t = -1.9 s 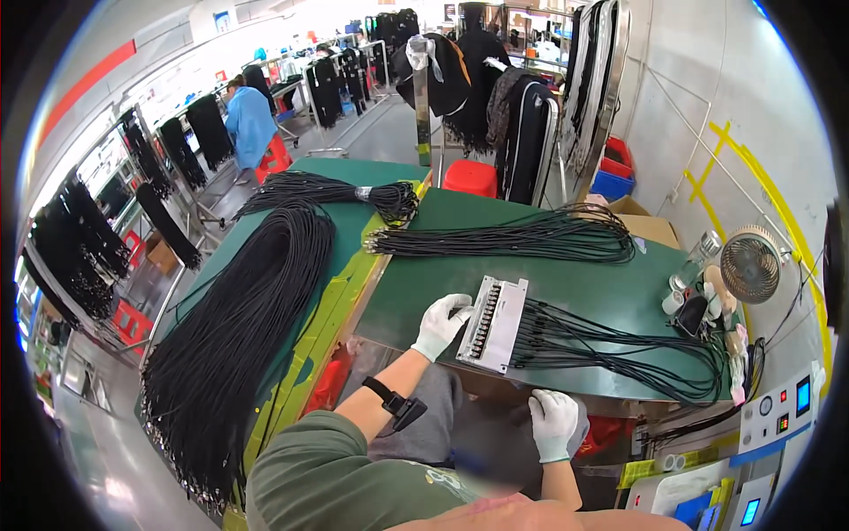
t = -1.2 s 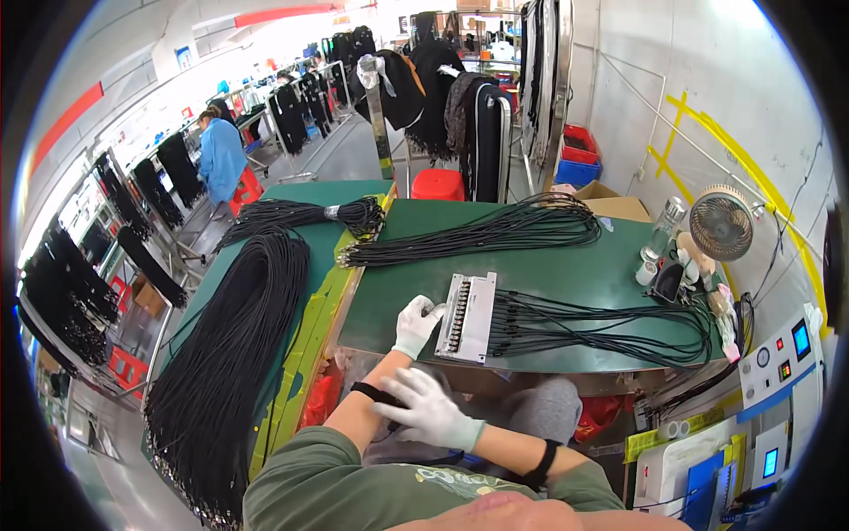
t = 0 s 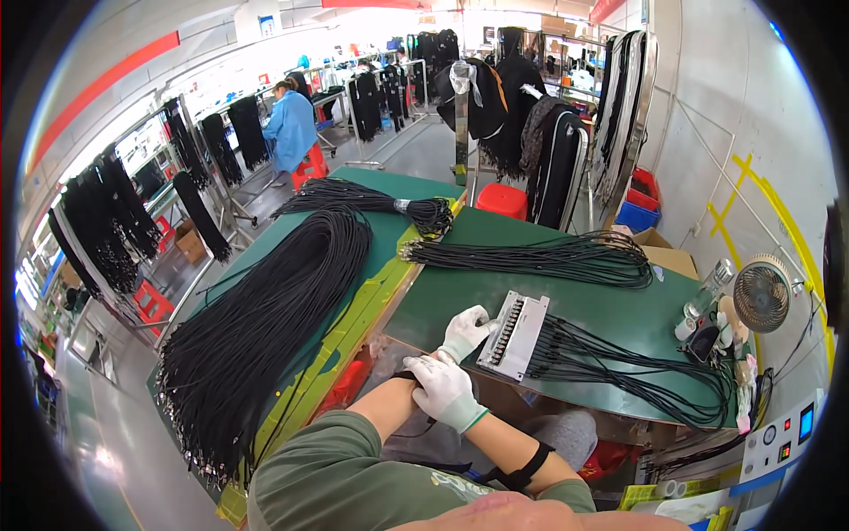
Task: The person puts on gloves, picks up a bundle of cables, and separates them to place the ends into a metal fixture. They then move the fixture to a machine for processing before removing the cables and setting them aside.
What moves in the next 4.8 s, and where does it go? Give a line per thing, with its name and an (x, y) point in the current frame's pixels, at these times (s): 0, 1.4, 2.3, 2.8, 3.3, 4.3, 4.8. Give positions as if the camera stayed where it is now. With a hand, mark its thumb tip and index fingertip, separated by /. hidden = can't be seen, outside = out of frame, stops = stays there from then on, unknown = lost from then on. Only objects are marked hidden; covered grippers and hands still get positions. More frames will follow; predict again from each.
left hand: (498, 323)/(485, 322) (497, 324)/(484, 324) (497, 324)/(484, 324) (493, 317)/(485, 321) (492, 318)/(485, 322) (492, 316)/(487, 315) (478, 313)/(482, 297)
right hand: (420, 387)/(409, 361) (542, 358)/(536, 374) stops

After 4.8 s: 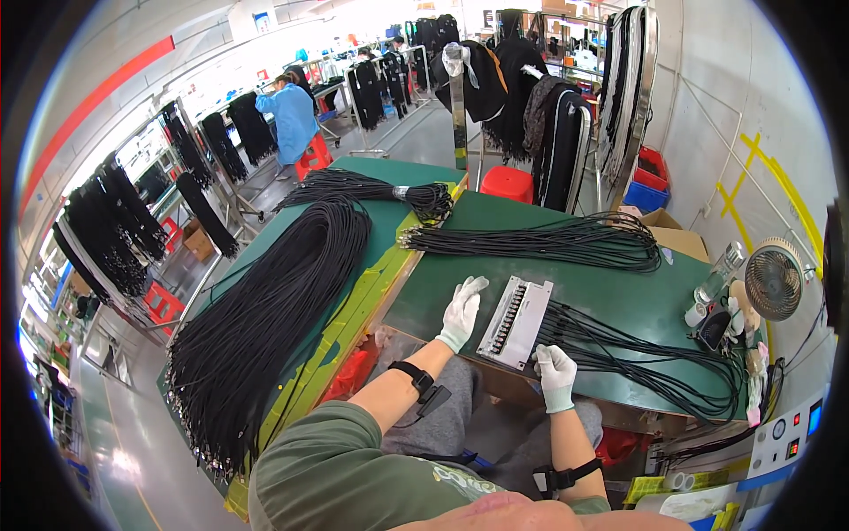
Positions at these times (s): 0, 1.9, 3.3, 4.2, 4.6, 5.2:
left hand: (480, 300)/(484, 284) (495, 303)/(472, 280) (483, 295)/(479, 309) (483, 301)/(485, 298) (478, 304)/(487, 302) (477, 307)/(487, 307)

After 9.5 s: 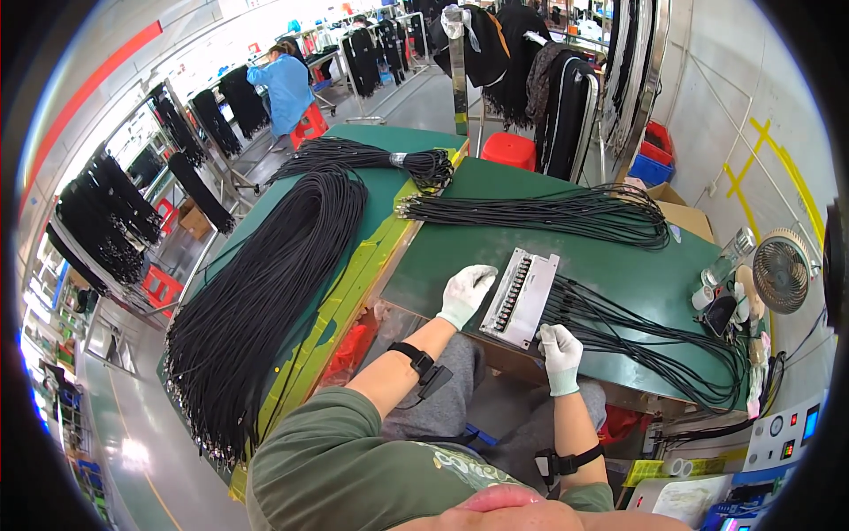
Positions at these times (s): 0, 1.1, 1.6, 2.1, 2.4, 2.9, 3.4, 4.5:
metal cable fixture: (521, 297) (521, 297) (521, 297) (521, 297) (521, 297) (521, 297) (521, 297) (740, 428)
bunch of black cables: (642, 341) (642, 341) (642, 341) (642, 341) (642, 341) (642, 341) (642, 341) (685, 449)
metal cable fixture: hidden hidden hidden outside outside (675, 517) (533, 339) (539, 329)
slotted metal fixture cover: hidden hidden hidden outside outside (667, 521) (535, 349) (539, 339)
bunch of black cables: hidden hidden hidden outside outside outside (565, 412) (550, 403)
left hand: (491, 279)/(491, 271) (490, 278)/(491, 271) (476, 276)/(477, 267) (475, 264)/(479, 258) (473, 259)/(478, 253) (512, 324)/(517, 306) (501, 354)/(516, 333) (510, 331)/(524, 312)
right hand: (543, 327)/(539, 339) (543, 326)/(539, 340) (542, 337)/(541, 330) outside outside outside (576, 285)/(586, 278) unknown

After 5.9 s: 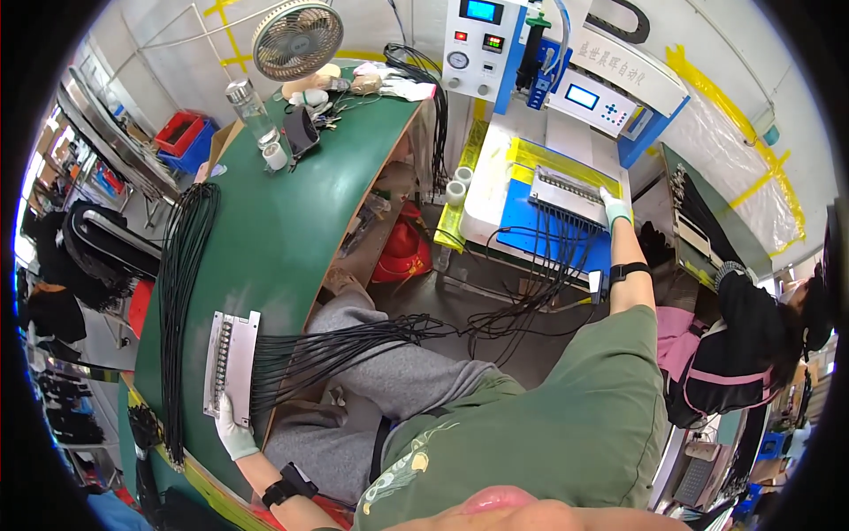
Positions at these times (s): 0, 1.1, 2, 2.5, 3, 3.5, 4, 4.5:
metal cable fixture: (570, 196) (575, 176) stops
bunch of black cables: (541, 279) (541, 258) stops
metal cable fixture: (232, 365) (230, 367) (238, 366) (239, 367) (244, 345) (244, 345) (245, 367) (243, 371)
slotted metal fixture cover: (239, 366) (232, 367) (239, 361) (246, 364) (188, 441) (249, 471) stops
bunch of black cables: (352, 345) (352, 344) (349, 342) (308, 356) (289, 339) (289, 339) (277, 386) (267, 391)
left hand: (221, 396)/(219, 382) (216, 398)/(216, 383) (234, 407)/(224, 397) (257, 413)/(227, 407) (201, 450)/(188, 428) (249, 466)/(218, 454) (271, 422)/(224, 403) (274, 422)/(224, 407)
right hand: (597, 185)/(610, 191) (613, 208)/(615, 200) (492, 181)/(487, 177) (247, 318)/(264, 315) (227, 450)/(207, 429) (328, 327)/(329, 315) (299, 412)/(289, 410) (302, 400)/(306, 406)

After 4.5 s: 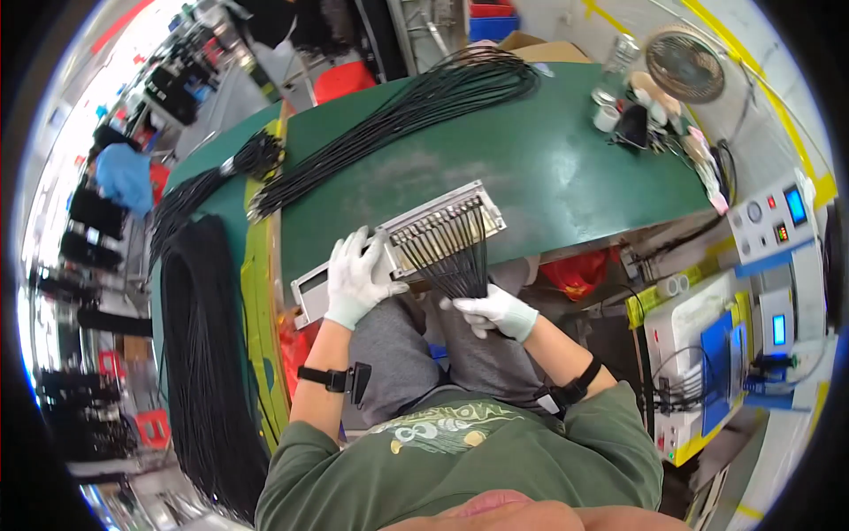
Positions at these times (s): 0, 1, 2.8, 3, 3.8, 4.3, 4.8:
metal cable fixture: (442, 231) (405, 205) stops
bunch of black cables: (464, 276) (412, 278) hidden hidden hidden hidden hidden
handful of black cables: hidden hidden hidden hidden (186, 265) (180, 260) (165, 266)
left hand: (399, 284)/(374, 229) (288, 227)/(323, 231) (202, 242)/(193, 254) (181, 253)/(187, 253) (177, 264)/(182, 258) (192, 249)/(186, 253) (168, 256)/(169, 259)
right hand: (457, 303)/(446, 306) (562, 297)/(559, 284) (435, 209)/(429, 185) (437, 205)/(428, 185) (441, 198)/(436, 183) stops

